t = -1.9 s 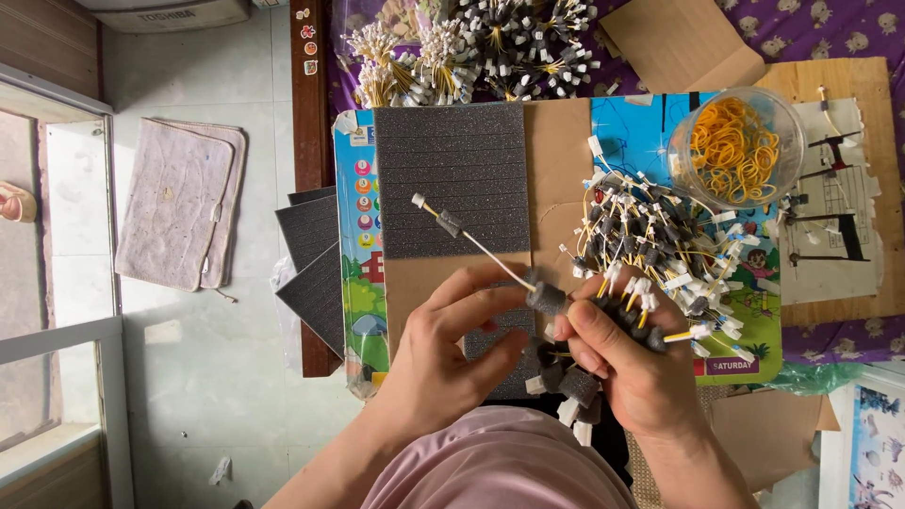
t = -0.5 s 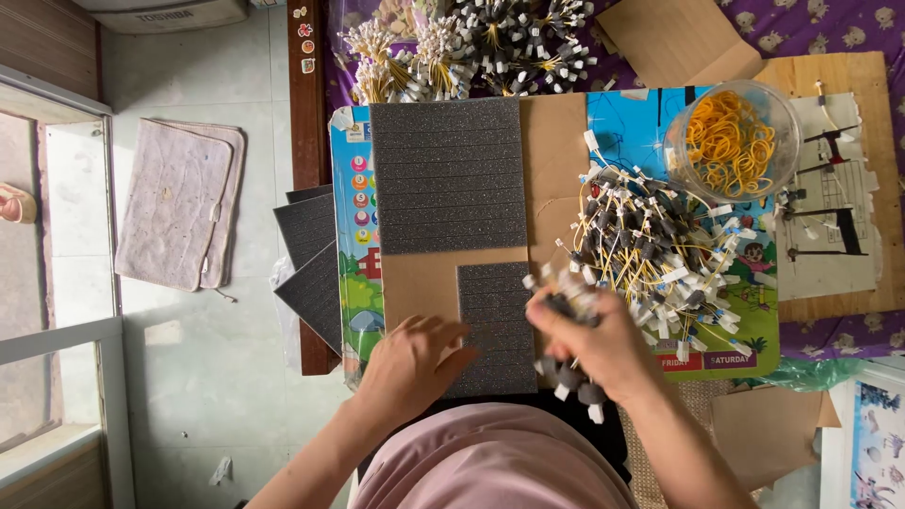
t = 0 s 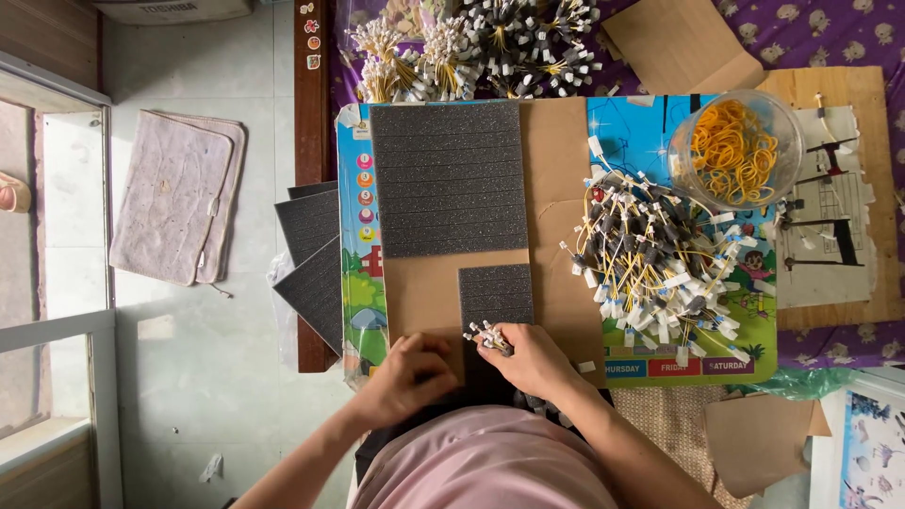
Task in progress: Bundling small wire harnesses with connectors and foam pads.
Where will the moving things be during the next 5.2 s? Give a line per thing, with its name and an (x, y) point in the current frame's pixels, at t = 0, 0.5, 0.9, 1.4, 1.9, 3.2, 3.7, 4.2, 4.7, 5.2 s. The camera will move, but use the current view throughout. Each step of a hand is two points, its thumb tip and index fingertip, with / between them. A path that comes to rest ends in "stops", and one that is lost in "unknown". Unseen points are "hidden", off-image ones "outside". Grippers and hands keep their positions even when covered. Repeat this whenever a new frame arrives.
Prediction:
bundle of foam-wrapped wire harnesses: (518, 362) (579, 355) (732, 354) (648, 371) (585, 362) (577, 387) (583, 387) (589, 368) stops
dark gray foam strip: hidden (338, 300) (394, 306) (455, 332) (525, 308) (513, 344) (520, 343) (551, 315) (536, 327) (530, 347)
yellow wire harness with white connectors: hidden hidden hidden (545, 301) (493, 267) (463, 364) (480, 381) (501, 275) (471, 307) (461, 321)
left hand: (454, 385)/(450, 384) (329, 295)/(325, 267) (393, 298)/(398, 246) (454, 333)/(460, 320) (519, 321)/(503, 292) (502, 332)/(522, 311) (503, 316)/(521, 289) (534, 363)/(550, 359) (531, 361)/(549, 297) (529, 346)/(521, 342)
right hand: (480, 349)/(483, 349) (541, 332)/(557, 341) (707, 339)/(718, 330) (609, 356)/(598, 337) (553, 332)/(566, 326) (566, 361)/(547, 350) (548, 360)/(546, 355) (583, 315)/(592, 321) (564, 342)/(563, 335) (560, 331)/(568, 346)

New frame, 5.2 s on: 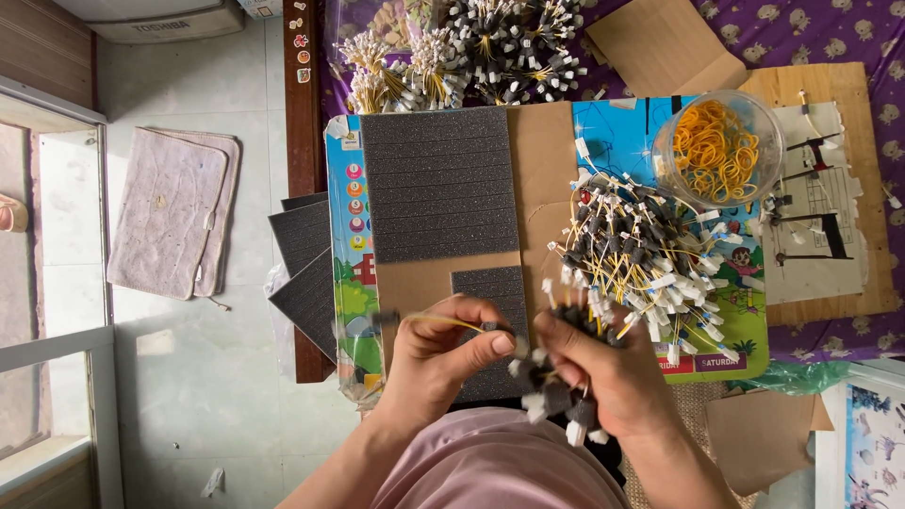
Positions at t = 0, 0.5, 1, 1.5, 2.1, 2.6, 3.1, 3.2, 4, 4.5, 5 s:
bundle of foam-wrapped wire harnesses: (568, 365) (543, 356) (510, 375) (506, 380) (701, 326) (634, 388) (667, 399) (668, 401) (617, 419) (609, 425) (616, 387)
dark gray foam strip: hidden hidden hidden (278, 353) (465, 359) (574, 372) (602, 377) (600, 378) (539, 379) (516, 389) (556, 368)
yellow wire harness with white connectors: hidden hidden hidden hidden hidden (527, 318) (544, 330) (541, 333) (494, 350) (484, 445) (500, 332)
left hand: (511, 342)/(504, 339) (530, 373)/(480, 400) (450, 406)/(461, 390) (221, 362)/(242, 342) (466, 356)/(468, 331) (579, 384)/(553, 358) (613, 387)/(575, 374) (610, 384)/(572, 371) (545, 408)/(537, 375) (484, 371)/(501, 330) (562, 435)/(569, 427)
right hand: (543, 328)/(552, 342) (527, 313)/(505, 302) (478, 355)/(496, 361) (479, 362)/(496, 355) (644, 306)/(656, 289) (594, 333)/(566, 326) (617, 346)/(588, 344) (614, 353)/(588, 353) (576, 375)/(561, 354) (556, 403)/(550, 398) (583, 338)/(583, 344)

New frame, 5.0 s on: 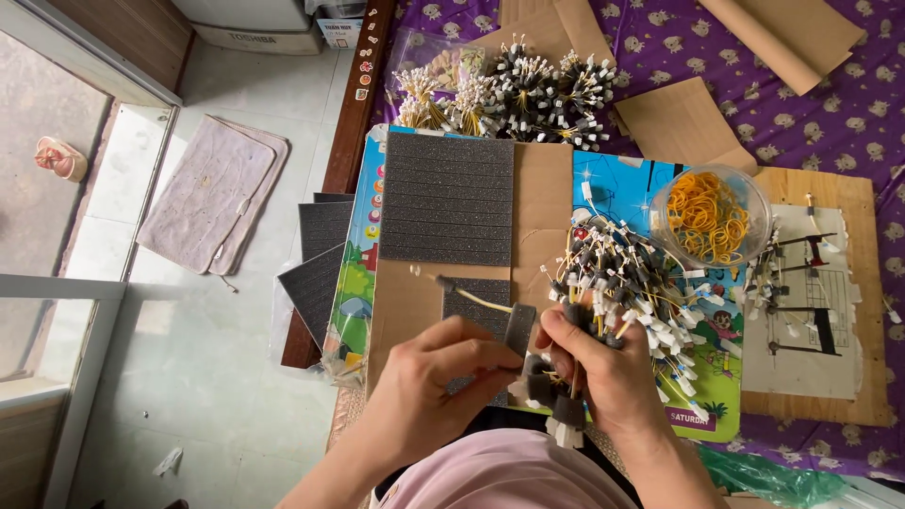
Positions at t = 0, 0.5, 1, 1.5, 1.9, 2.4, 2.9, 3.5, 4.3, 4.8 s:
bundle of foam-wrapped wire harnesses: (573, 368) (569, 382) (560, 390) (549, 375) (529, 378) (531, 403) (518, 323) (490, 371) (491, 366) (753, 342)
dark gray foam strip: (519, 329) (513, 324) (498, 343) hidden hidden hidden hidden hidden hidden hidden
dark gray foam strip: hidden hidden hidden hidden hidden hidden hidden hidden (522, 234) (435, 297)
yellow wire harness with white connectors: (478, 300) (457, 321) (437, 346) (499, 335) hidden hidden hidden hidden hidden hidden
left hand: (510, 375)/(517, 367) (513, 376)/(523, 329) (502, 372)/(503, 322) (514, 369)/(485, 412) (493, 353)/(497, 312) (525, 349)/(558, 314) (547, 304)/(552, 322) (463, 303)/(432, 276) (484, 253)/(486, 239) (441, 277)/(415, 215)
right hand: (550, 318)/(550, 324) (539, 344)/(534, 355) (528, 335)/(524, 332) (526, 334)/(506, 306) (501, 360)/(487, 335) (507, 379)/(521, 387) (487, 374)/(495, 350) (510, 377)/(484, 350) (500, 362)/(473, 356) (731, 321)/(730, 332)

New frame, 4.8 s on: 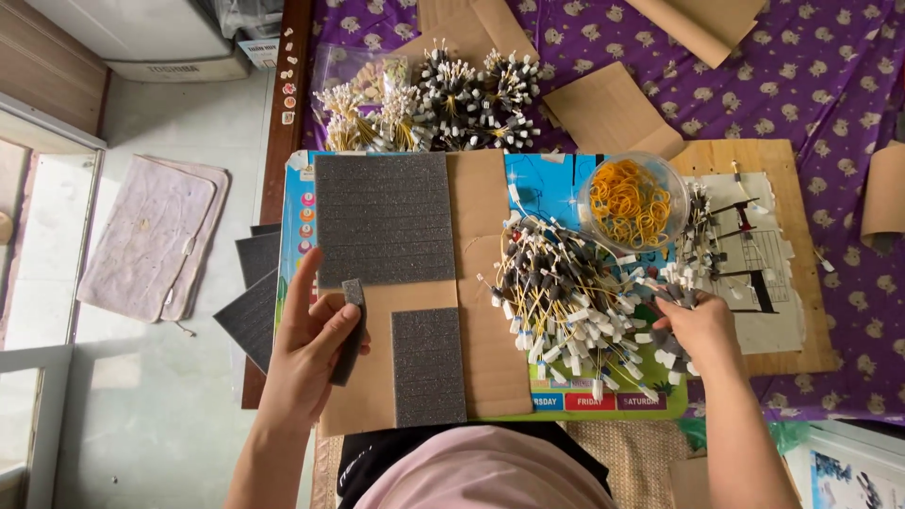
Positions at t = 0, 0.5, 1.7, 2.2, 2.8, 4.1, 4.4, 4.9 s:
bundle of foam-wrapped wire harnesses: (682, 318) (701, 329) (669, 349) (616, 357) (594, 368) (554, 375) (549, 378) (548, 383)
dark gray foam strip: (349, 332) (354, 341) (482, 393) (447, 421) (456, 391) (494, 338) stops
yellow wire harness with white connectors: hidden hidden hidden (472, 329) (472, 339) (465, 311) (461, 311) (471, 308)
left hand: (350, 312)/(319, 250) (361, 316)/(360, 312) (494, 370)/(510, 368) (483, 365)/(504, 378) (488, 336)/(491, 359) (493, 350)/(470, 332) (489, 350)/(465, 330) (497, 345)/(451, 351)
right hand: (660, 301)/(661, 311) (667, 305)/(664, 306) (631, 335)/(636, 346) (585, 336)/(580, 328) (567, 362)/(560, 353) (519, 345)/(516, 335) (515, 349)/(511, 344) (511, 359)/(513, 349)

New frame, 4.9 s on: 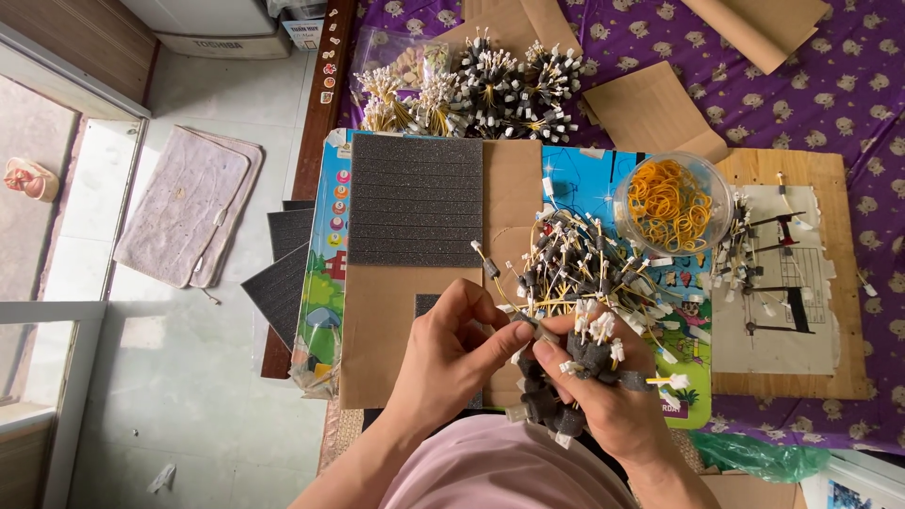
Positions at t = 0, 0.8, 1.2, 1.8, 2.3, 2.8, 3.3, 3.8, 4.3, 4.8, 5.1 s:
bundle of foam-wrapped wire harnesses: (577, 375) (580, 395) (578, 402) (589, 360) (592, 365) (577, 370) (567, 374) (554, 374) (552, 369) (545, 380) (539, 386)
dark gray foam strip: (523, 327) (501, 336) (506, 350) (533, 329) (530, 302) (516, 326) (495, 332) hidden hidden hidden hidden
yellow wire harness with white connectors: (505, 293) (465, 351) (487, 408) (497, 308) (480, 296) (458, 313) (444, 332) hidden hidden hidden hidden
left hand: (529, 331)/(482, 334) (491, 315)/(510, 294) (484, 308)/(501, 280) (531, 378)/(536, 375) (537, 359)/(547, 316) (519, 353)/(535, 311) (509, 336)/(498, 339) (522, 367)/(481, 399) (510, 364)/(483, 389) (524, 303)/(503, 331) (535, 321)/(526, 333)
right hand: (541, 348)/(543, 338) (548, 373)/(543, 363) (538, 380)/(535, 377) (560, 325)/(559, 329) (556, 334)/(556, 324) (537, 342)/(537, 334) (539, 325)/(521, 322) (544, 333)/(493, 302) (532, 342)/(517, 348) (532, 352)/(513, 322) (507, 371)/(482, 361)

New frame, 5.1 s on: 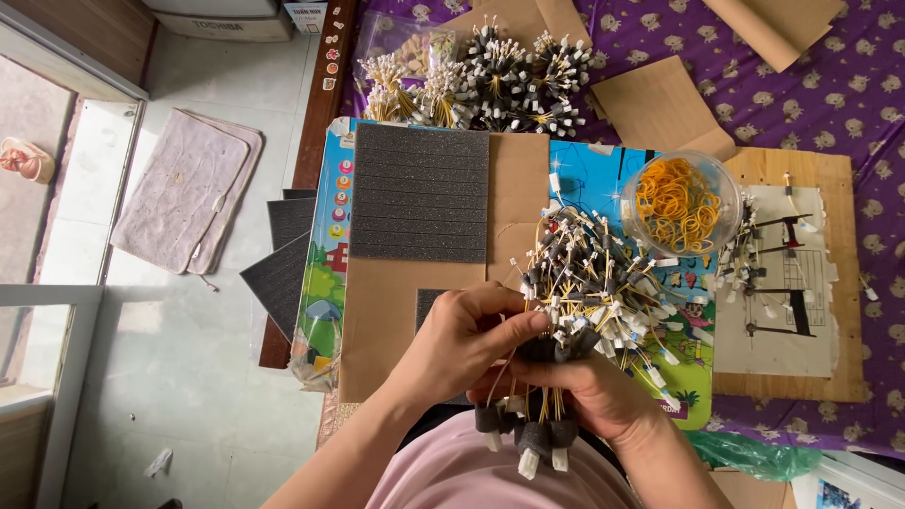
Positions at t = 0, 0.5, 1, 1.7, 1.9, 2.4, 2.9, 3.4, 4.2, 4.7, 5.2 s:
bundle of foam-wrapped wire harnesses: (544, 385) (546, 384) (550, 380) (532, 376) (527, 381) (533, 377) (533, 369) (521, 375) (530, 375) stops
left hand: (543, 319)/(532, 331) (537, 319)/(538, 258) (513, 315)/(516, 310) (525, 323)/(525, 325) (518, 322)/(520, 329) (505, 330)/(528, 327) (515, 306)/(526, 307) (525, 300)/(524, 310) (522, 332)/(534, 325) (525, 337)/(537, 324) (538, 323)/(539, 317)
right hand: (511, 369)/(486, 358) (523, 349)/(497, 358) (553, 329)/(501, 330) (523, 323)/(479, 312) (510, 353)/(479, 363) (510, 354)/(501, 365) (518, 342)/(496, 321) (503, 354)/(480, 333) (534, 321)/(494, 295) (536, 334)/(508, 320) (519, 358)/(506, 326)

